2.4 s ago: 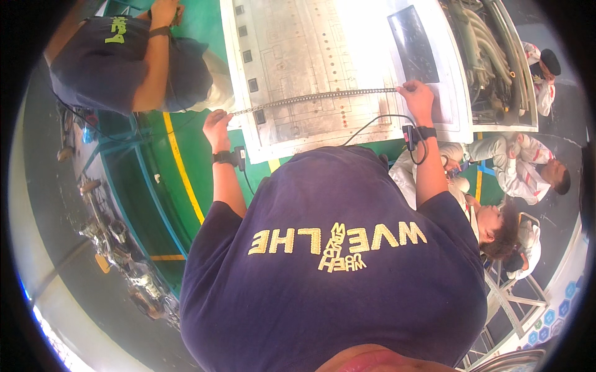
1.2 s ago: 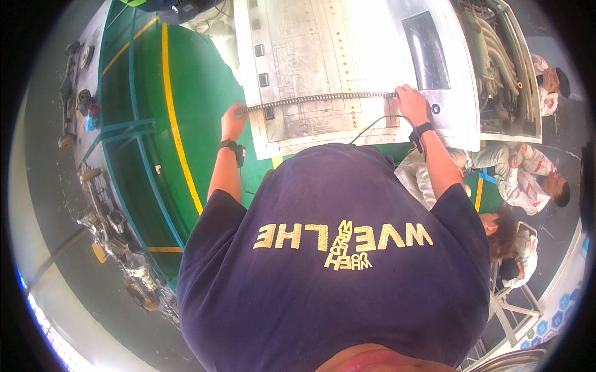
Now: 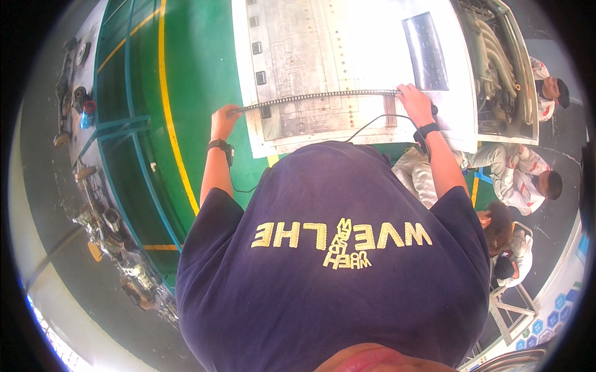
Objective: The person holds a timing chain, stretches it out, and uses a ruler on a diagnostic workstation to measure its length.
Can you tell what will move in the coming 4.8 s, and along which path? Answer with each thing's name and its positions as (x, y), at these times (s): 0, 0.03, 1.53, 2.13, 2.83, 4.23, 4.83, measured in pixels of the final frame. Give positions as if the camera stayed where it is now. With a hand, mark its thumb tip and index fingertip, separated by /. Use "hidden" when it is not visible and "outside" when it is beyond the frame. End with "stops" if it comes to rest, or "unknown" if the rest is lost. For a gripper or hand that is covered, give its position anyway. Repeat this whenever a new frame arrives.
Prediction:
dark metal timing chain: (317, 95) (317, 95) (312, 94) (326, 74) (329, 94) (331, 85) (327, 82)
left hand: (239, 113)/(237, 107) (240, 113)/(238, 107) (227, 110)/(225, 104) (214, 93)/(216, 91) (232, 101)/(233, 103) (225, 90)/(225, 84) (223, 88)/(224, 86)
right hand: (399, 95)/(401, 91) (399, 96)/(401, 92) (406, 86)/(407, 80) (442, 72)/(435, 71) (418, 97)/(416, 98) (425, 90)/(424, 83) (421, 87)/(419, 83)

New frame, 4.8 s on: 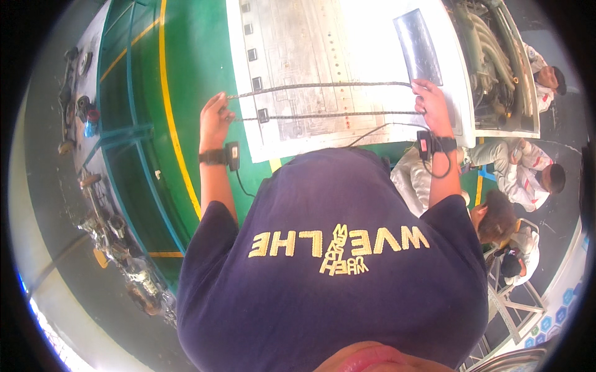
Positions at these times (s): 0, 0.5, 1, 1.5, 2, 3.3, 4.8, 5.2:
dark metal timing chain: (321, 85) (324, 109) (324, 89) (326, 102) (327, 84) (328, 98) (336, 108) (334, 99)
left hand: (220, 95)/(221, 93) (235, 102)/(237, 104) (239, 107)/(241, 109) (248, 98)/(244, 112) (245, 94)/(243, 112) (229, 87)/(228, 103) (258, 93)/(244, 101) (252, 93)/(246, 103)
right hand: (416, 85)/(414, 81) (409, 96)/(405, 95) (402, 99)/(405, 107) (404, 87)/(404, 94) (403, 86)/(409, 97) (420, 84)/(421, 90) (410, 90)/(416, 92) (413, 94)/(416, 102)

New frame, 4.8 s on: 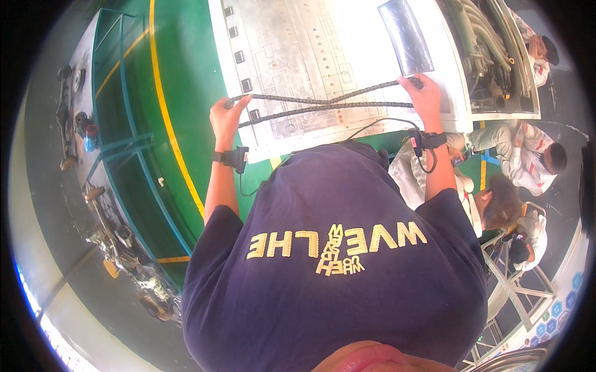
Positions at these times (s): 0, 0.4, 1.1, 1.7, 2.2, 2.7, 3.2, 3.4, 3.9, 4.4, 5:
dark metal timing chain: (326, 103) (323, 94) (320, 94) (316, 87) (318, 97) (333, 125) (336, 126) (336, 125) (325, 94) (329, 102) (329, 77)
left hand: (246, 96)/(234, 105) (241, 97)/(236, 106) (222, 100)/(232, 107) (222, 101)/(232, 108) (223, 103)/(231, 109) (235, 111)/(232, 112) (264, 139)/(262, 129) (261, 140)/(258, 133) (230, 114)/(228, 113) (204, 109)/(215, 107) (188, 111)/(207, 103)
right hand: (401, 79)/(408, 80) (404, 83)/(410, 91) (411, 77)/(407, 81) (408, 75)/(405, 76) (406, 77)/(404, 79) (401, 87)/(404, 82) (407, 106)/(404, 92) (411, 105)/(409, 93) (418, 88)/(419, 84) (424, 80)/(416, 82) (440, 74)/(421, 77)

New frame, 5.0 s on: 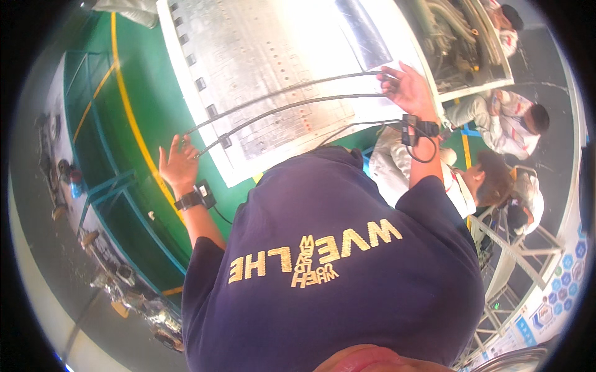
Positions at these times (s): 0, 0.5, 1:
left hand: (159, 148)/(176, 137) (166, 144)/(181, 137) (169, 140)/(181, 135)

